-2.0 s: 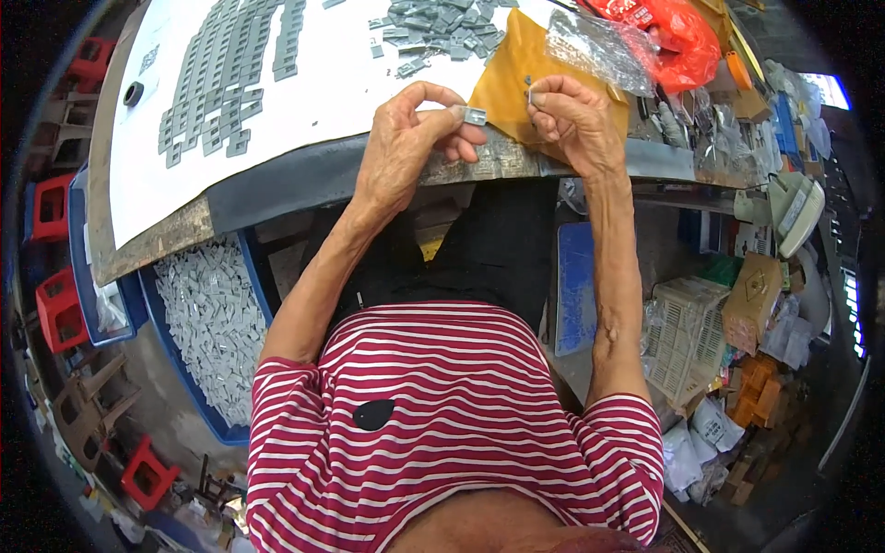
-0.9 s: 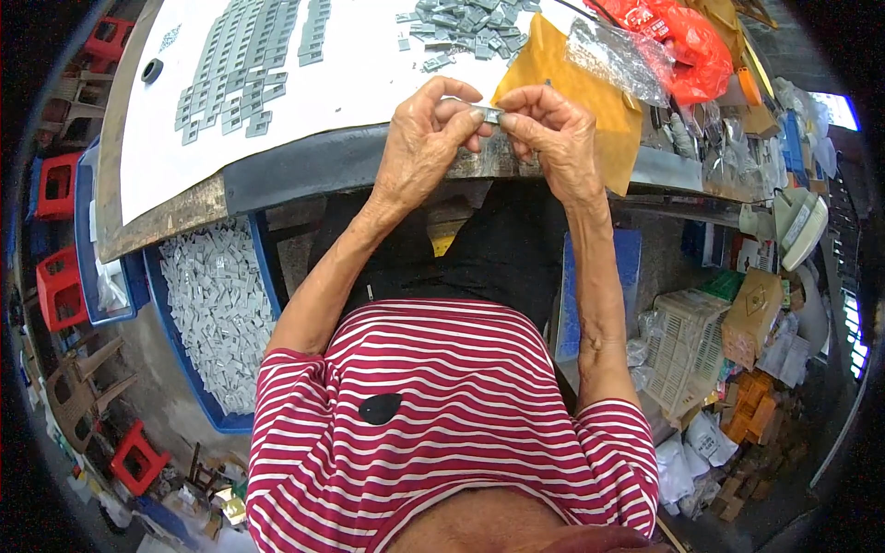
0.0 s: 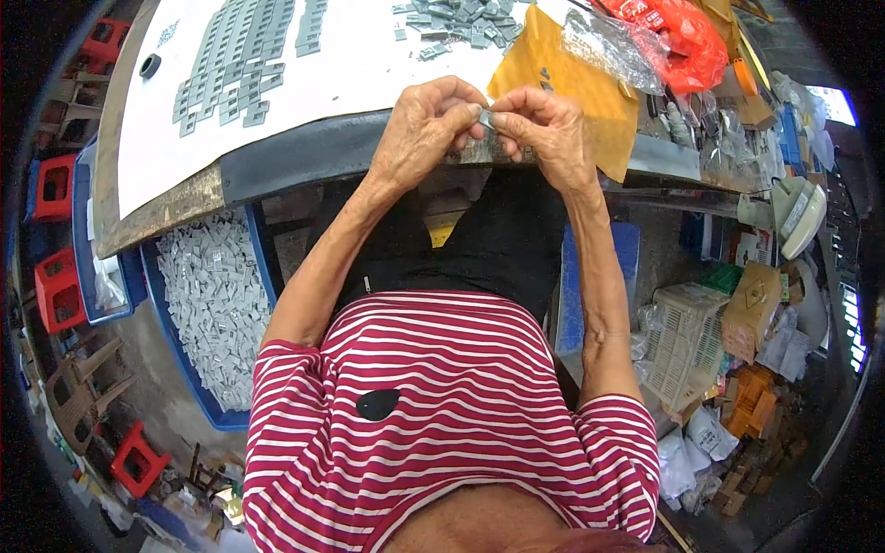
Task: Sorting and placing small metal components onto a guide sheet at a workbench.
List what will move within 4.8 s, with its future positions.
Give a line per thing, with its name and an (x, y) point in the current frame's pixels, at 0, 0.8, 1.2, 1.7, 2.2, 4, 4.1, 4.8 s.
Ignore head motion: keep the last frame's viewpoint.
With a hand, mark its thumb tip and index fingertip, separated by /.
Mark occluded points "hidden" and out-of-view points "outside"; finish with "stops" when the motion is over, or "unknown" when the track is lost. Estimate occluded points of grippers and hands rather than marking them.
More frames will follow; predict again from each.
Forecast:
small grey rectangular plate: (485, 119) (487, 124) (498, 120) (460, 87) (376, 11) outside stops
small grey rectangular plate: (434, 51) (434, 51) (434, 51) (434, 51) (434, 51) (436, 45) (438, 45) (462, 33)
left hand: (475, 108)/(485, 108) (478, 115)/(487, 112) (484, 124)/(489, 109) (450, 91)/(449, 81) (375, 17)/(367, 12) (430, 53)/(422, 47) (431, 53)/(421, 46) (448, 45)/(455, 28)
right hand: (498, 117)/(493, 114) (499, 120)/(496, 120) (504, 116)/(504, 118) (563, 70)/(557, 70) (553, 74)/(558, 74) (573, 86)/(568, 84) (573, 86)/(568, 84) (562, 87)/(553, 80)

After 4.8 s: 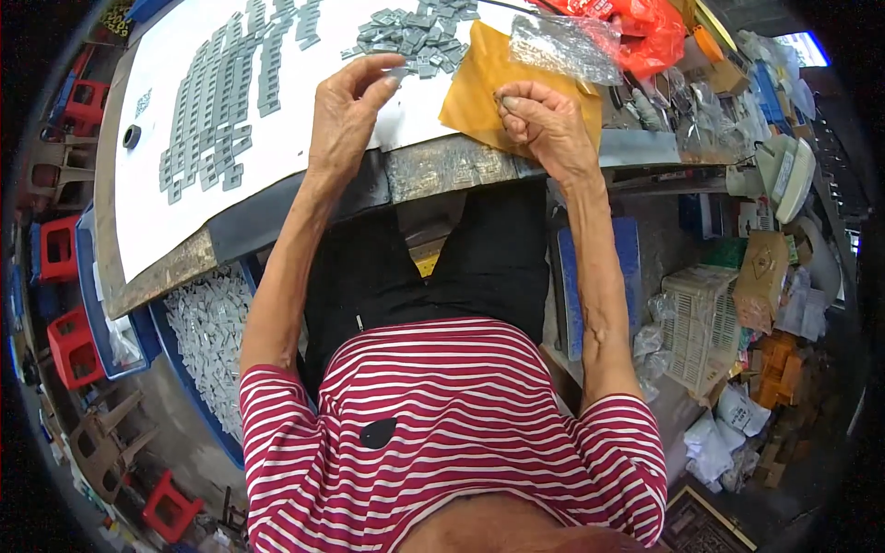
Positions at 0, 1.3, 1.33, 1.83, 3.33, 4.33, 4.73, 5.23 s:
small grey rectangular plate: (397, 72) (426, 134) (426, 135) (433, 145) (430, 137) (439, 145) (442, 154) (439, 155)
tiny dark metal clip: (498, 97) (489, 99) (488, 100) (486, 112) (468, 124) (456, 137) (453, 142) (445, 142)
left hand: (393, 83)/(398, 64) (438, 141)/(435, 130) (439, 142)/(437, 131) (441, 150)/(443, 136) (423, 134)/(426, 129) (433, 145)/(435, 139) stops
right hand: (513, 101)/(503, 95) (497, 101)/(492, 102) (497, 100)/(492, 103) (494, 103)/(492, 116) (474, 122)/(473, 122) (463, 140)/(462, 138) (461, 145)/(461, 140) (456, 146)/(452, 143)

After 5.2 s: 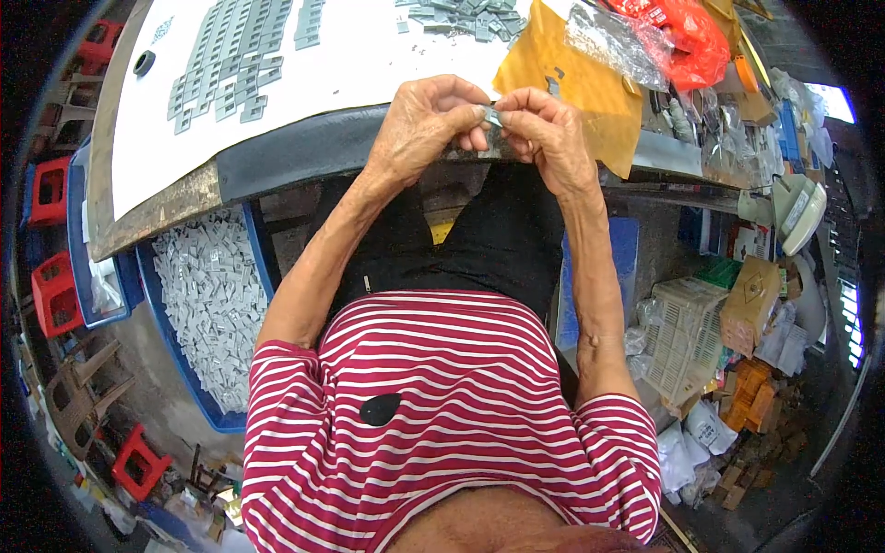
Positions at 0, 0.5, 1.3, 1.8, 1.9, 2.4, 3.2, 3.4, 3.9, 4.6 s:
small grey rectangular plate: (492, 118) (490, 111) (433, 40) outside outside outside stops
small grey rectangular plate: (403, 1) (403, 1) (403, 1) (403, 1) (403, 1) (403, 1) (402, 4) (399, 6) (409, 23) (407, 89)
left hand: (483, 112)/(490, 104) (481, 109)/(489, 101) (422, 45)/(417, 35) (365, 3)/outside (361, 2)/outside outside (391, 6)/(388, 1) (386, 11)/(383, 5) (397, 32)/(398, 27) (394, 102)/(396, 91)
right hand: (505, 114)/(499, 111) (498, 104)/(496, 107) (518, 75)/(502, 77) (552, 107)/(537, 104) (558, 116)/(544, 113) (567, 129)/(555, 126) (573, 78)/(569, 74) stops

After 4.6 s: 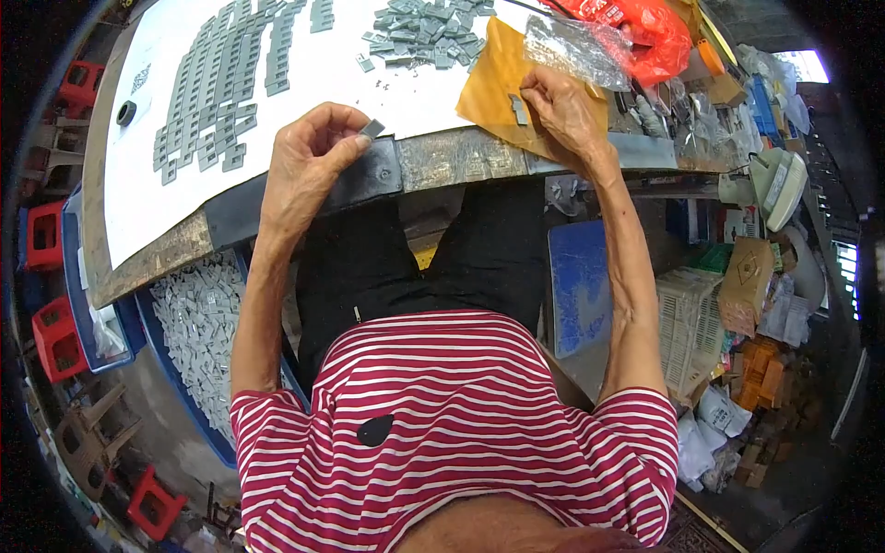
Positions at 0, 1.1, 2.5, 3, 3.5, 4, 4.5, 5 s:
small grey rectangular plate: (372, 130) (440, 144) (463, 135) (464, 137) (467, 140) (463, 141) (469, 151) (465, 154)
tiny dark metal clip: (521, 88) (543, 100) (525, 109) (488, 129) (481, 132) (474, 138) (477, 145) (472, 149)
left hand: (363, 141)/(365, 130) (433, 156)/(441, 131) (460, 137)/(459, 122) (452, 128)/(452, 122) (453, 137)/(458, 129) (452, 143)/(452, 131) (454, 149)/(458, 138) (456, 149)/(460, 139)
right hand: (530, 90)/(533, 86) (552, 95)/(548, 94) (534, 111)/(529, 109) (500, 127)/(497, 120) (491, 133)/(486, 123) (484, 139)/(479, 134) (487, 147)/(483, 142) (481, 150)/(479, 144)

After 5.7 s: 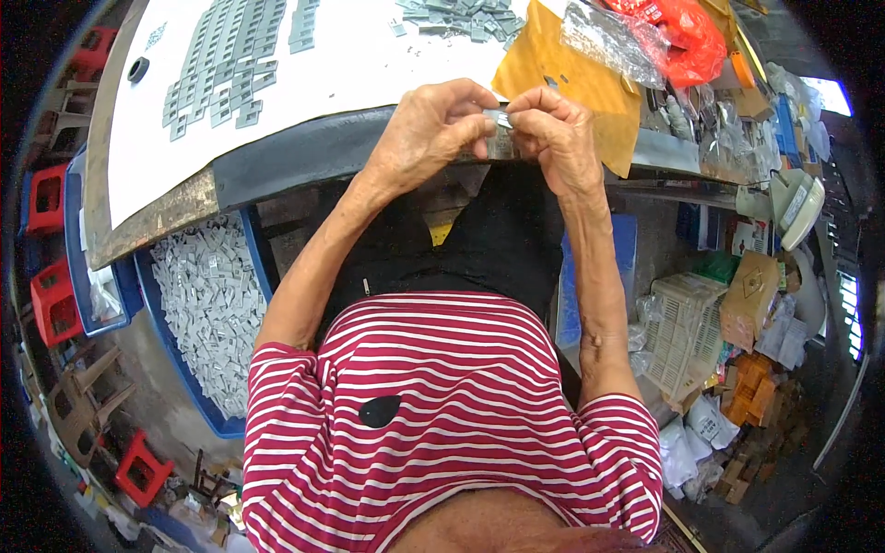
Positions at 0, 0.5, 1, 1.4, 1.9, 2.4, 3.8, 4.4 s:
small grey rectangular plate: (498, 118) (420, 61) (363, 3) hidden hidden hidden (354, 1) (354, 1)
small grey rectangular plate: (398, 29) (398, 29) (398, 29) (398, 29) (394, 29) (419, 26) (505, 111) (500, 128)
tiny dark metal clip: hidden hidden hidden (567, 81) (567, 81) (567, 80) (563, 92) (524, 130)
left hand: (486, 118)/(492, 111) (416, 61)/(416, 50) (358, 7)/(351, 2) (382, 15)/(379, 4) (393, 30)/(380, 23) (409, 33)/(410, 16) (493, 111)/(492, 103) (488, 130)/(493, 117)
right hand: (517, 116)/(510, 114) (520, 92)/(509, 88) (562, 111)/(553, 105) (578, 97)/(572, 91) (578, 88)/(574, 86) (571, 82)/(575, 84) (568, 92)/(569, 88) (538, 125)/(532, 118)

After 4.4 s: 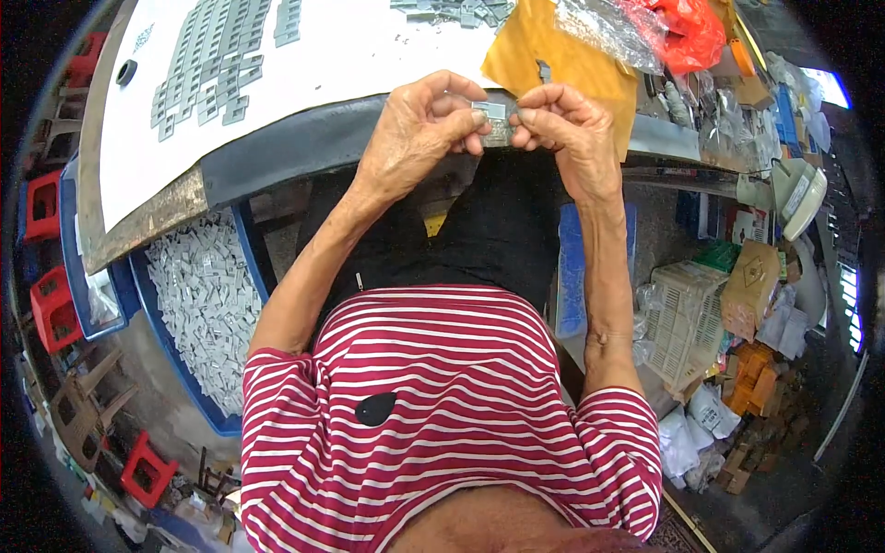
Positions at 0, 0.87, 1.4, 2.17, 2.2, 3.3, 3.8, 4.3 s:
small grey rectangular plate: (491, 112) (493, 118) (492, 124) (491, 137) (490, 138) (492, 136) (439, 81) (350, 27)
tiny dark metal clip: (516, 113) (506, 125) (506, 128) (501, 131) (501, 133) (500, 123) hidden hidden
left hand: (479, 114)/(484, 102) (488, 124)/(497, 102) (476, 131)/(491, 108) (471, 134)/(485, 122) (472, 135)/(485, 122) (483, 141)/(487, 121) (436, 86)/(435, 71) (340, 30)/(338, 23)
right hand: (530, 108)/(524, 101) (514, 128)/(511, 118) (513, 132)/(513, 121) (508, 143)/(507, 132) (508, 145)/(506, 133) (505, 132)/(504, 129) (505, 90)/(495, 83) (560, 88)/(552, 79)

